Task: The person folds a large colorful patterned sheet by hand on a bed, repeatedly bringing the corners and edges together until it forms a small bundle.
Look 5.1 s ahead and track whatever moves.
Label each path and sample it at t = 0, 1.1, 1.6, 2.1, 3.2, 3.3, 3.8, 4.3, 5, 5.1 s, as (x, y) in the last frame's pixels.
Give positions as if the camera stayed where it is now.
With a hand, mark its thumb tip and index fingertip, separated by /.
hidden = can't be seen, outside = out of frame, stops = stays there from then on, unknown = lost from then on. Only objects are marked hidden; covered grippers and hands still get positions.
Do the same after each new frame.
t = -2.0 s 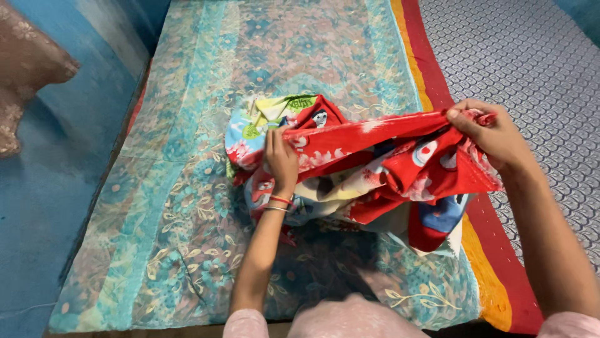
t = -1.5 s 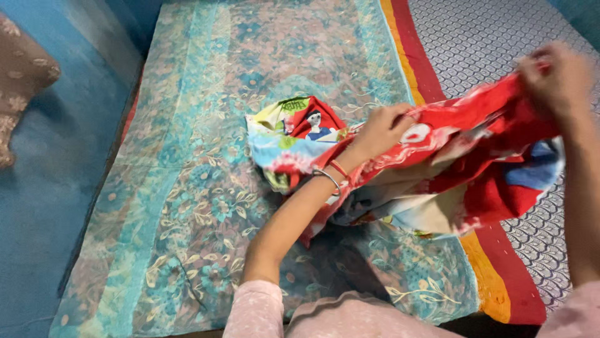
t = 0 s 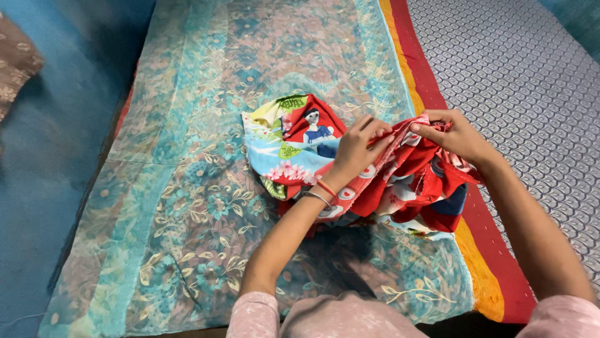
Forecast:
red multicolored patterned sheet: (375, 171) (365, 170) (365, 160) (366, 163) stops
left hand: (391, 138)/(387, 129) (249, 207)/(249, 200) (376, 167)/(367, 145) (359, 162)/(353, 157) (351, 181)/(343, 166) (338, 180)/(329, 166) (316, 180)/(316, 176) (323, 188)/(323, 184) (357, 193)/(354, 187) (354, 189)/(354, 185)
right hand: (413, 128)/(415, 134) (438, 101)/(433, 108) (418, 98)/(412, 104) (425, 97)/(419, 103) (424, 96)/(418, 101) (428, 95)/(422, 101) (423, 94)/(420, 101) (421, 94)/(417, 100) (417, 97)/(413, 103) (417, 98)/(412, 103)

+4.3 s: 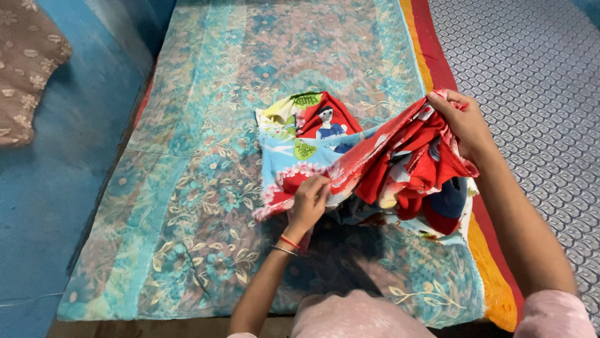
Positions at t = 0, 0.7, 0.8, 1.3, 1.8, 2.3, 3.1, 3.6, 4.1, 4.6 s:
red multicolored patterned sheet: (373, 163) (375, 164) (376, 163) (375, 164) (373, 162) (373, 165) (369, 147) (405, 143) (369, 173) (367, 170)
left hand: (327, 185)/(327, 181) (361, 192)/(359, 187) (358, 189)/(358, 184) (334, 190)/(334, 182) (318, 186)/(319, 178) (279, 181)/(278, 174) (210, 86)/(192, 67) (291, 50)/(297, 34) (387, 102)/(396, 76) (328, 129)/(335, 113)
right hand: (433, 96)/(427, 102) (428, 99)/(423, 104) (428, 100)/(423, 105) (428, 100)/(423, 105) (432, 97)/(428, 105) (434, 96)/(430, 104) (461, 76)/(463, 93) (547, 36)/(537, 51) (386, 126)/(381, 109) (400, 111)/(398, 115)

